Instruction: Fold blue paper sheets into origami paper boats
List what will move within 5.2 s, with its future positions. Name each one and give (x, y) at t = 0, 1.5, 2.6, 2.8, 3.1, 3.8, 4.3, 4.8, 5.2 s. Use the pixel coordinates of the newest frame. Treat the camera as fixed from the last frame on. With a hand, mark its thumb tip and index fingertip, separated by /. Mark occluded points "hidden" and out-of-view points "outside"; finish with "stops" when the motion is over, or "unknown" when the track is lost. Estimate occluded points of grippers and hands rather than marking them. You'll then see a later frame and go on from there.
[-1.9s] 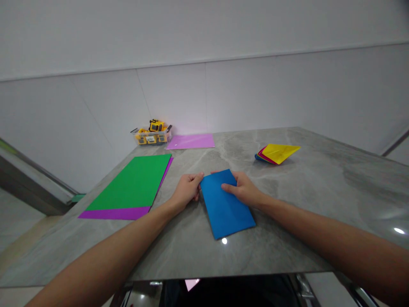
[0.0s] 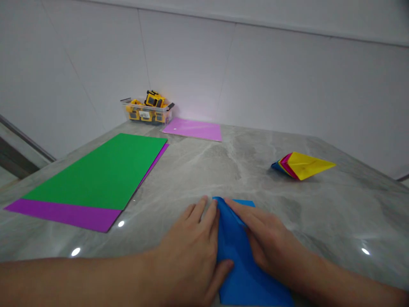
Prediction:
folded blue paper: (243, 252) (250, 245) (248, 248) (246, 247) (248, 235) (240, 232) (236, 235) (236, 238) (237, 238)
left hand: (235, 267)/(233, 215) (230, 248)/(216, 200) (210, 206)/(216, 203) (211, 206)/(217, 203) (230, 199)/(232, 210) (225, 198)/(217, 209) (221, 192)/(213, 206) (215, 186)/(211, 204) (215, 193)/(209, 204)
right hand: (249, 229)/(223, 199) (244, 209)/(226, 199) (250, 220)/(225, 203) (254, 228)/(224, 203) (257, 216)/(234, 188) (229, 234)/(212, 212) (220, 240)/(207, 218) (223, 245)/(206, 223) (230, 241)/(209, 221)

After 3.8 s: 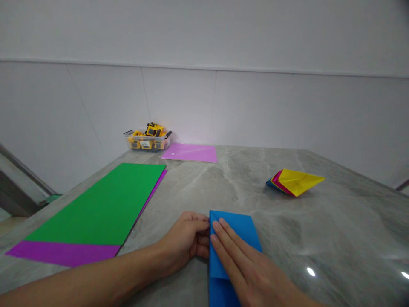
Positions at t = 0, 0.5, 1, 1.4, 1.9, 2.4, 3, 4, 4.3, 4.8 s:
folded blue paper: (238, 261) (235, 264) (235, 267) (236, 267) (233, 270) (235, 269) (235, 270) (238, 272) stops
left hand: (220, 224)/(214, 236) (217, 218)/(211, 234) (212, 212)/(209, 231) (211, 219)/(207, 232) (207, 219)/(201, 233) (210, 218)/(205, 228) (213, 215)/(205, 230) (214, 283)/(212, 212) (216, 286)/(212, 213) (216, 285)/(215, 216)
right hand: (229, 264)/(210, 240) (220, 271)/(206, 247) (223, 277)/(205, 253) (229, 271)/(208, 251) (227, 279)/(204, 256) (234, 277)/(208, 252) (232, 276)/(207, 254) (230, 270)/(210, 244) (228, 271)/(210, 239) (225, 269)/(210, 237)

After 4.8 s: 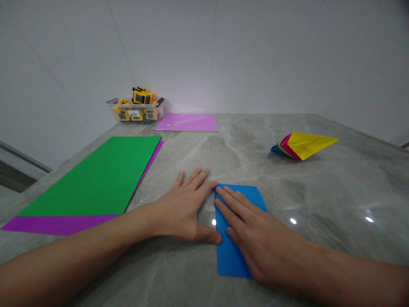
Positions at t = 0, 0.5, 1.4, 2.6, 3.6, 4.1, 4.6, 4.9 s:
left hand: (221, 245)/(217, 183) (226, 246)/(212, 180) (225, 246)/(218, 182) (230, 249)/(213, 184) (234, 257)/(220, 183) (238, 266)/(227, 253) (241, 267)/(220, 188) (239, 267)/(219, 185)
right hand: (230, 230)/(213, 203) (236, 206)/(221, 187) (241, 201)/(222, 188) (234, 226)/(214, 201) stops

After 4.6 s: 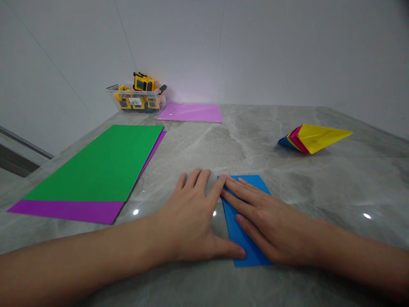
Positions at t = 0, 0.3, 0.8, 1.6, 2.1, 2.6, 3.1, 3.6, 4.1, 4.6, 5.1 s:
folded blue paper: (251, 219) (250, 219) (251, 219) (251, 218) (252, 209) (238, 187) (235, 160) (229, 183) (228, 185) (230, 182) (231, 187)
left hand: (245, 257)/(225, 179) (243, 257)/(223, 176) (242, 255)/(227, 222) (245, 255)/(231, 233) (215, 174)/(218, 173) (220, 183)/(217, 181) (219, 167)/(199, 173) (215, 158)/(205, 175) (207, 150)/(200, 177) (200, 148)/(190, 165) (208, 155)/(195, 171)
right hand: (238, 221)/(219, 193) (239, 220)/(219, 194) (240, 220)/(219, 195) (238, 221)/(218, 194) (234, 225)/(221, 177) (226, 184)/(220, 156) (255, 182)/(224, 159) (237, 179)/(225, 184) (231, 182)/(232, 192) (230, 188)/(247, 203) (233, 189)/(228, 188)

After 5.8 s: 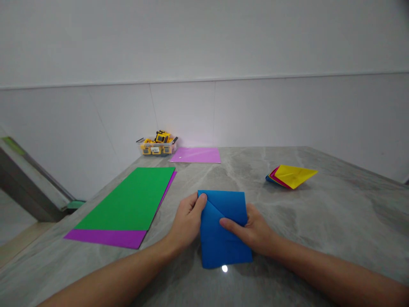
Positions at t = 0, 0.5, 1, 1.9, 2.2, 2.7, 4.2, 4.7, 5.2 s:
folded blue paper: (224, 228) (231, 227) (233, 234) (228, 275) (228, 282) (226, 271) (228, 232) (231, 249) (226, 243)
left hand: (209, 194)/(205, 212) (219, 203)/(215, 218) (225, 215)/(212, 234) (231, 252)/(207, 258) (234, 255)/(208, 259) (232, 238)/(207, 245) (220, 213)/(215, 224) (225, 223)/(208, 242) (218, 213)/(205, 236)
right hand: (220, 222)/(220, 218) (230, 217)/(219, 206) (235, 208)/(223, 209) (227, 241)/(244, 243) (226, 238)/(245, 243) (224, 216)/(243, 230) (224, 217)/(217, 206) (224, 233)/(213, 219) (225, 225)/(212, 212)

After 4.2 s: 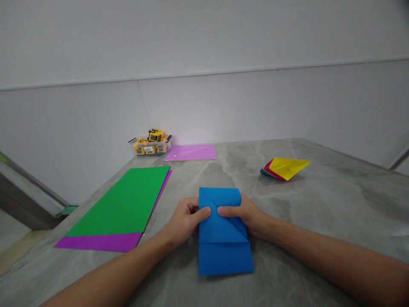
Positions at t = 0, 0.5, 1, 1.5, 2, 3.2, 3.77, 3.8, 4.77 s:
folded blue paper: (223, 229) (226, 245) (221, 239) (214, 229) (210, 224) (212, 205) (207, 208) (207, 210) (206, 221)
left hand: (214, 210)/(211, 221) (220, 220)/(204, 239) (213, 210)/(201, 234) (207, 203)/(198, 223) (201, 196)/(192, 214) (211, 205)/(212, 204) (214, 204)/(207, 197) (213, 203)/(207, 197) unknown
right hand: (219, 214)/(212, 203) (219, 230)/(208, 216) (220, 222)/(207, 210) (219, 221)/(207, 219) (218, 218)/(216, 225) (218, 213)/(219, 219) (210, 217)/(218, 222) (210, 217)/(218, 223) (209, 233)/(222, 240)

